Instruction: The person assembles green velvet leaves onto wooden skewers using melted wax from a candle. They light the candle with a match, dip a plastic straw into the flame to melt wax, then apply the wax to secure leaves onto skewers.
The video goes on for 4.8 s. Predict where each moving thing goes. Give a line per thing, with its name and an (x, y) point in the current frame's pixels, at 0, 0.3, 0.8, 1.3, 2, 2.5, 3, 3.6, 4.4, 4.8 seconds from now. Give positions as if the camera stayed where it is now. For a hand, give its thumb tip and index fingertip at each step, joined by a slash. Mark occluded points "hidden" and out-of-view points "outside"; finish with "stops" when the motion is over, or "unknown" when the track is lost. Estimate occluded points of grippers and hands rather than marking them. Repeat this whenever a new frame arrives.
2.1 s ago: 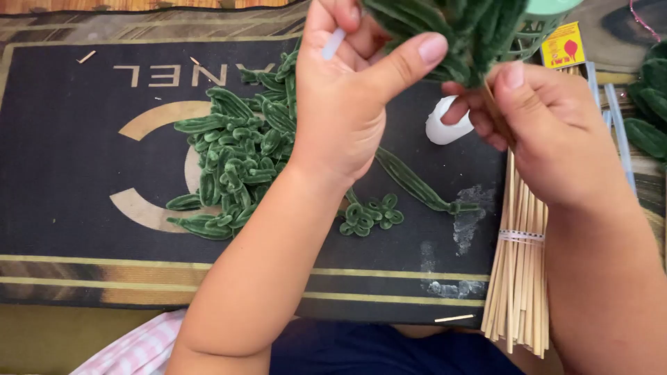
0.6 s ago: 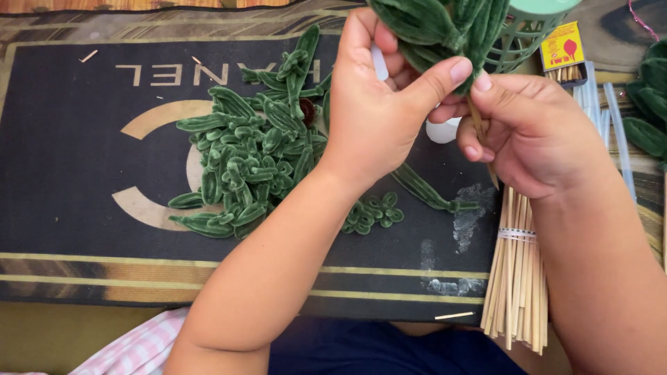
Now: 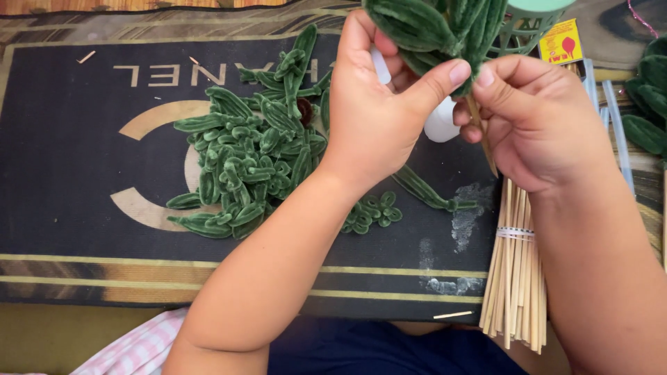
green velvet leaf sprig on a wooden skewer: (454, 47) (459, 48) (455, 48) (461, 49) (453, 44) (450, 45) (448, 46) (436, 44) (440, 47) (444, 44)
short translucent glue stick: (380, 65) (389, 70) (375, 62) (383, 67) (382, 68) (385, 68) (379, 71) (363, 69) (380, 83) (378, 81)
left hand: (460, 67)/(394, 52) (466, 71)/(397, 57) (456, 64)/(385, 52) (464, 70)/(395, 53) (461, 67)/(389, 58) (460, 69)/(392, 57) (459, 66)/(390, 60) (454, 54)/(378, 52) (469, 68)/(402, 48) (471, 62)/(404, 35)
right hand: (477, 77)/(479, 90) (496, 61)/(493, 80) (492, 73)/(472, 88) (487, 98)/(481, 84) (457, 87)/(486, 88) (453, 86)/(483, 86) (460, 87)/(477, 97) (454, 92)/(465, 76) (481, 83)/(490, 94) (473, 74)/(487, 90)

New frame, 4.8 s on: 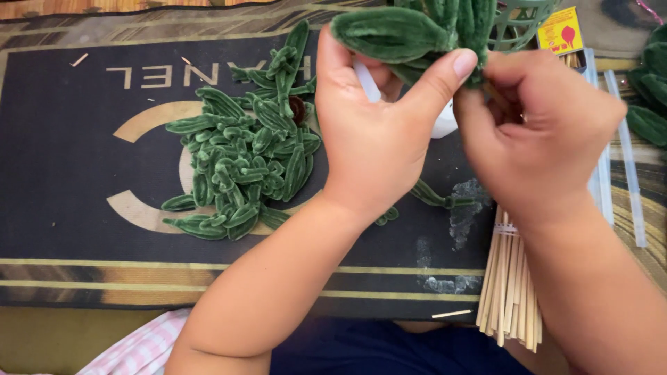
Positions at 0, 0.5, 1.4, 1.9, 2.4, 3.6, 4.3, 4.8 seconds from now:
green velvet leaf sprig on a wooden skewer: (436, 40) (459, 43) (469, 38) (455, 35) (448, 27) (450, 34) (455, 34) (469, 31)
short translucent glue stick: (367, 80) (364, 73) (375, 63) (369, 79) (371, 89) (355, 77) (361, 77) (370, 89)
left hand: (462, 59)/(393, 31) (468, 70)/(391, 51) (464, 67)/(398, 45) (461, 70)/(406, 33) (455, 62)/(382, 72) (444, 55)/(369, 62) (446, 57)/(376, 69) (452, 68)/(390, 82)
right hand: (468, 69)/(483, 86) (501, 74)/(488, 131) (499, 56)/(494, 88) (488, 55)/(486, 89) (478, 67)/(483, 86) (469, 65)/(491, 62) (475, 67)/(496, 84) (487, 67)/(509, 90)

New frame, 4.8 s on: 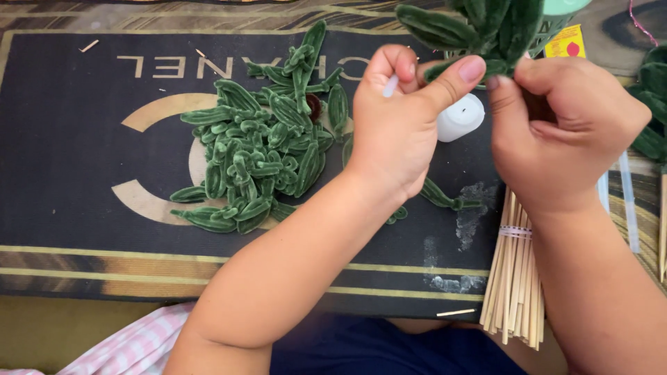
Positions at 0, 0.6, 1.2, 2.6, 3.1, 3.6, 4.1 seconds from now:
green velvet leaf sprig on a wooden skewer: (485, 36) (491, 10) outside outside outside stops
short translucent glue stick: (391, 85) (392, 71) (399, 69) (421, 84) (432, 93) (433, 92) (424, 83)
long translucent glue stick: hidden hidden hidden outside outside (657, 241) hidden
left hand: (471, 69)/(409, 80) (470, 57)/(408, 61) (462, 84)/(414, 64) (469, 88)/(435, 100) (473, 103)/(442, 112) (475, 102)/(445, 110) (475, 88)/(440, 105)
right hand: (497, 72)/(517, 94) (491, 66)/(520, 68) (546, 59)/(569, 20) outside outside outside/(666, 261) (564, 68)/(595, 51)

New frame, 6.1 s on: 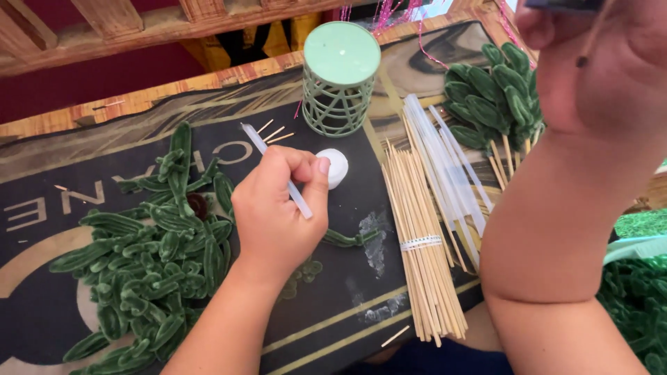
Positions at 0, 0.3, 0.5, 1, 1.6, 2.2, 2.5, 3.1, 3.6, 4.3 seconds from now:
short translucent glue stick: (278, 172) (282, 171) (273, 169) (298, 178) (246, 163) (236, 148) (274, 160) (253, 150) (264, 150) (265, 151)
yellow matchbox: (563, 5) (503, 20) (459, 31) (335, 116) (343, 136) (356, 135) (348, 151) (362, 128) (362, 119) (363, 120)
wooden matchstick: hidden hidden hidden (362, 162) (329, 153) (291, 143) (329, 165) (303, 147) (315, 161) (312, 162)
left hand: (318, 162)/(303, 179) (321, 164)/(308, 182) (313, 159)/(297, 180) (337, 175)/(336, 187) (304, 157)/(275, 170) (287, 150)/(256, 162) (320, 168)/(288, 176) (290, 150)/(270, 162) (291, 165)/(275, 160) (288, 169)/(278, 161)
right hand: (595, 8)/outside outside (439, 14)/(444, 25) (334, 118)/(349, 93) (352, 120)/(346, 99) (357, 110)/(346, 106) (343, 123)/(338, 123) (366, 103)/(361, 101) (373, 91)/(363, 84) (370, 94)/(363, 87)

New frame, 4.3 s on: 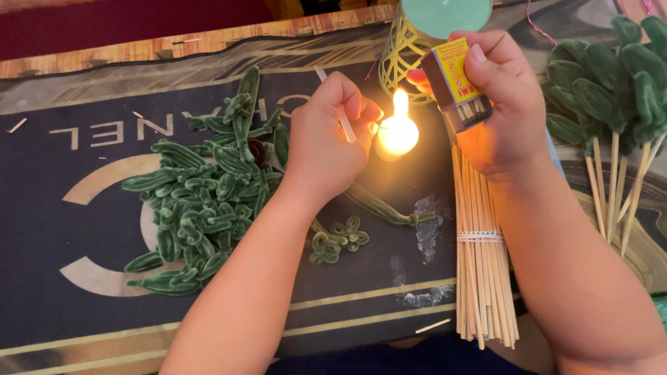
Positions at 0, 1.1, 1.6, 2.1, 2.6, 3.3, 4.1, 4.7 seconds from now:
short translucent glue stick: (336, 105) (337, 106) (321, 110) (254, 83) (278, 72) (281, 78) (308, 93) (359, 110)
yellow matchbox: (456, 83) (481, 71) (484, 69) (473, 70) (480, 70) (455, 5) stops
wooden matchstick: (384, 126) (388, 129) (383, 126) (341, 123) hidden hidden hidden hidden
left hand: (355, 130)/(348, 118) (363, 131)/(351, 120) (364, 127)/(334, 107) (317, 108)/(274, 90) (316, 79)/(299, 82) (318, 82)/(304, 86) (342, 77)/(349, 84) (369, 91)/(396, 108)
right hand: (470, 55)/(460, 47) (499, 41)/(488, 31) (502, 39)/(490, 29) (493, 42)/(482, 32) (500, 54)/(490, 32) (476, 41)/outside (466, 52)/(469, 57) (486, 37)/(508, 52)

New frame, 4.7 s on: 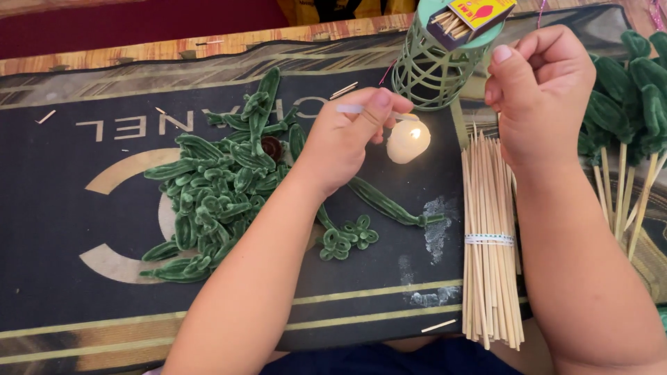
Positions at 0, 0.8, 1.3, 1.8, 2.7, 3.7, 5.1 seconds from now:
short translucent glue stick: (375, 112) (376, 116) (372, 112) (366, 108) (328, 91) (330, 92) (331, 97)
small white candle: (407, 142) (407, 142) (407, 142) (407, 141) (452, 122) outside hidden
left hand: (386, 94)/(410, 112) (387, 94)/(405, 122) (380, 88)/(400, 117) (372, 81)/(392, 112) (323, 62)/(352, 87) (328, 63)/(352, 87) (333, 68)/(354, 89)
right hand: (499, 47)/(520, 61) (496, 51)/(524, 67) (440, 109)/(443, 77) (407, 170)/(405, 128) (448, 149)/(447, 104) outside unknown

